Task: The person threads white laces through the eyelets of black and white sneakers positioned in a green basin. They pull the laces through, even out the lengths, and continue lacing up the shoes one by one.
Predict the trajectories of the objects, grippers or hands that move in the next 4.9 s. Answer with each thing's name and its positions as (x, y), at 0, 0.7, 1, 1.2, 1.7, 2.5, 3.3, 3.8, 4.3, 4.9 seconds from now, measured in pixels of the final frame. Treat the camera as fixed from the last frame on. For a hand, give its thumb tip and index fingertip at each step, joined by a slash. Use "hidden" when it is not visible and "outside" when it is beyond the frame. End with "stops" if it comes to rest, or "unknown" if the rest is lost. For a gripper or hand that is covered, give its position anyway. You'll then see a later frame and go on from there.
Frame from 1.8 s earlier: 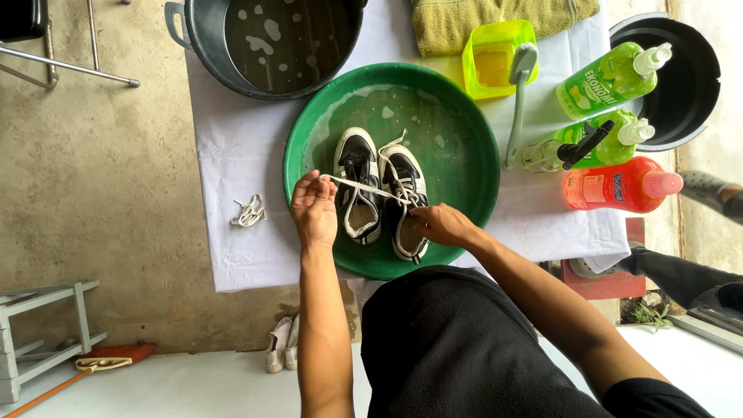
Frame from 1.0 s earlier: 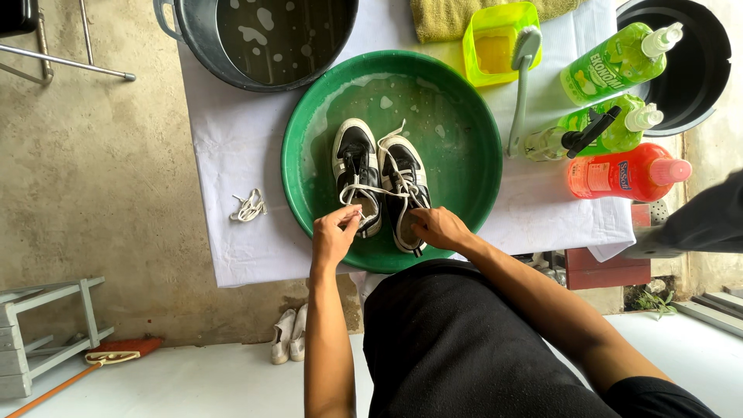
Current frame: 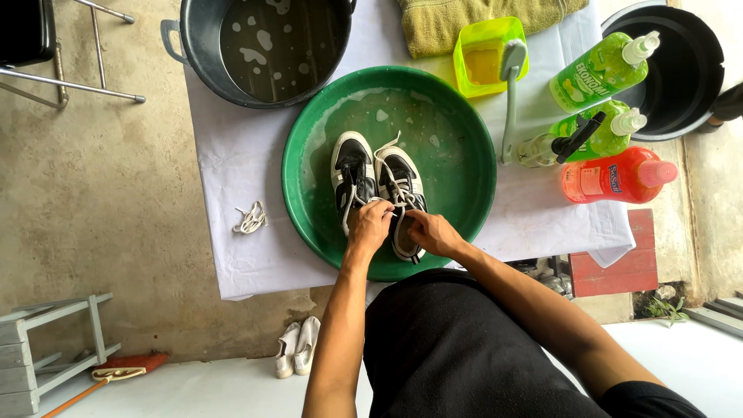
left hand: (391, 213)/(391, 207) (394, 213)/(394, 208) (398, 212)/(394, 204) (399, 213)/(395, 206) (393, 219)/(391, 209) (408, 233)/(388, 222) (405, 229)/(394, 214) (400, 228)/(393, 216) (403, 226)/(396, 217) (401, 224)/(391, 211)
right hand: (413, 233)/(406, 212) (415, 232)/(406, 211) (412, 227)/(406, 212) (406, 221)/(403, 215) (414, 225)/(415, 223) (451, 232)/(446, 232) (416, 230)/(408, 220) (408, 225)/(411, 221) (420, 235)/(421, 232) (418, 219)/(423, 203)

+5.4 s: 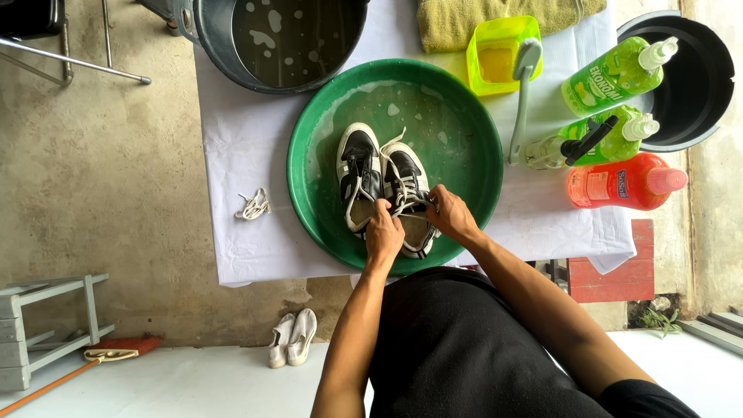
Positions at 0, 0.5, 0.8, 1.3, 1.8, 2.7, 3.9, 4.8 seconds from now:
left hand: (394, 216)/(387, 205) (404, 212)/(398, 206) (403, 207)/(398, 208) (396, 195)/(390, 190) (404, 203)/(402, 208) (406, 219)/(397, 233) (385, 220)/(380, 225) (384, 220)/(383, 215)
right hand: (430, 207)/(433, 195) (425, 217)/(424, 200) (424, 218)/(423, 199) (423, 219)/(422, 203) (420, 219)/(422, 202) (420, 218)/(420, 202) (414, 206)/(418, 195) (411, 214)/(407, 198)

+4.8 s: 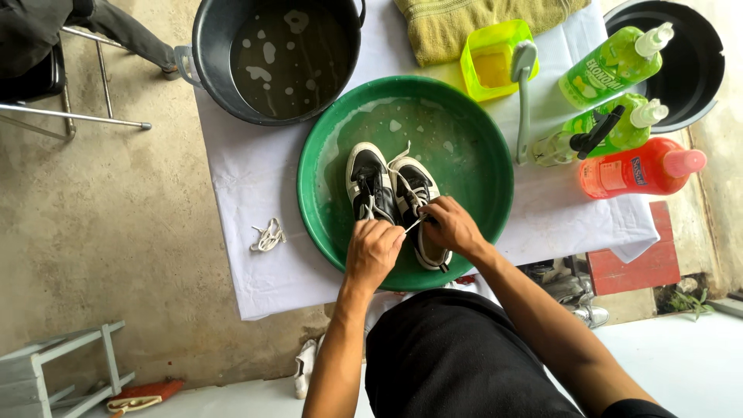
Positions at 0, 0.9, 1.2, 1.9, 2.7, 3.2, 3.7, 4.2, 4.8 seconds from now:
white shoelace: (414, 212) (410, 201) (412, 187) (413, 176) (406, 200) (396, 190) (397, 193) (402, 202) (411, 200)
left hand: (403, 235)/(401, 230) (395, 219)/(386, 215) (428, 209)/(418, 198) (427, 223)/(410, 209) (412, 233)/(408, 222) (411, 231)/(404, 230) (412, 233)/(405, 231) (409, 229)/(397, 217) (411, 230)/(403, 220)
right hand: (427, 226)/(422, 210) (410, 204)/(407, 199) (406, 178)/(405, 174) (417, 133)/(411, 130) (397, 189)/(388, 189) (401, 213)/(410, 211) (405, 222)/(410, 218) (415, 206)/(401, 199) (417, 226)/(416, 223)

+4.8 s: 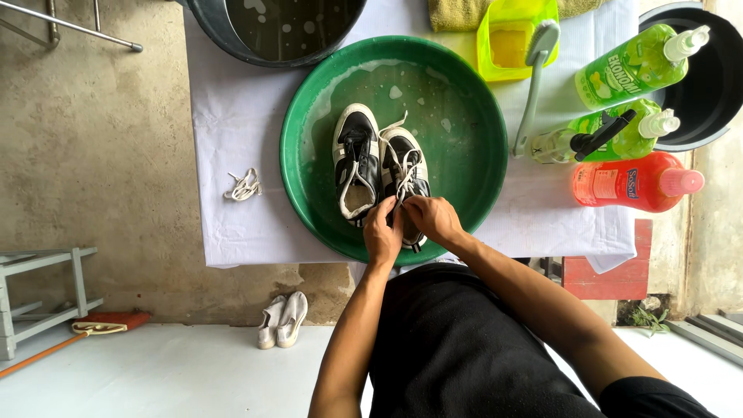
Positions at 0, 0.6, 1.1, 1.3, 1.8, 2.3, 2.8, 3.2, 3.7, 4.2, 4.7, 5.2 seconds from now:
left hand: (399, 209)/(393, 197) (400, 210)/(395, 197) (399, 208)/(394, 196) (396, 208)/(392, 196) (396, 206)/(392, 194) (410, 194)/(405, 191) (415, 193)/(411, 190) (410, 200)/(407, 197) (401, 196)/(394, 198) (400, 197)/(394, 200) (400, 198)/(395, 199) (400, 209)/(392, 203)
right hand: (407, 206)/(406, 203) (422, 221)/(418, 217) (418, 222)/(418, 219) (444, 230)/(454, 235) (462, 207)/(463, 190) (425, 191)/(427, 185) (429, 191)/(429, 184) (426, 199)/(427, 189) (409, 207)/(413, 203) (407, 206)/(409, 203) (409, 207)/(409, 204) (413, 214)/(415, 212)

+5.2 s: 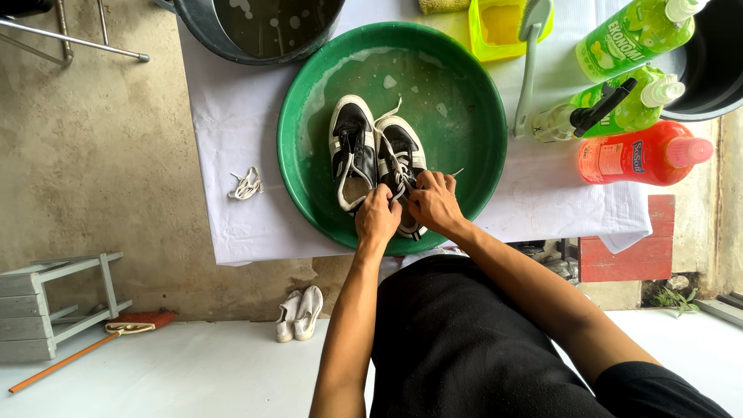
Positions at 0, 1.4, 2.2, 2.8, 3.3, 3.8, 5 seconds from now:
left hand: (397, 201)/(388, 195) (395, 183)/(395, 179) (391, 189)/(396, 190) (390, 185)/(403, 185) (407, 205)/(396, 193) (395, 199)/(388, 202) (384, 199)/(377, 194)
right hand: (411, 205)/(413, 202) (408, 196)/(409, 193) (407, 199)/(406, 192) (408, 201)/(406, 196) (409, 204)/(408, 199) (410, 205)/(410, 202) (423, 192)/(424, 179)

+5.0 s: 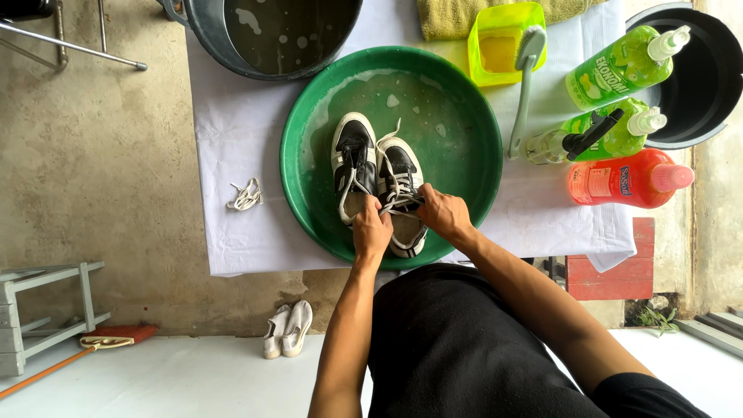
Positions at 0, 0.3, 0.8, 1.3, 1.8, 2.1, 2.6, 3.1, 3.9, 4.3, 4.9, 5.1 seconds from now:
white shoelace: (398, 194) (400, 191) (405, 190) (401, 190) (408, 185) (409, 175) (417, 166) (409, 190) (417, 189) (416, 189) (416, 184) (416, 183)
left hand: (384, 210)/(377, 205) (388, 214)/(387, 197) (402, 179)/(385, 186) (402, 185)/(390, 184) (408, 191)/(396, 192) (406, 192)/(394, 194) (407, 195)/(396, 198) (401, 193)/(392, 188) (404, 181)/(408, 172) (406, 181)/(409, 173) (404, 183)/(409, 174) (397, 182)/(401, 174)
right hand: (423, 205)/(424, 193) (422, 211)/(424, 193) (422, 217)/(421, 195) (424, 203)/(422, 187) (401, 165)/(395, 168) (417, 138)/(411, 141) (449, 105)/(446, 108) (460, 115)/(456, 113) (425, 187)/(435, 180) (421, 182)/(423, 174) (425, 176)/(441, 173) (432, 179)/(446, 175)

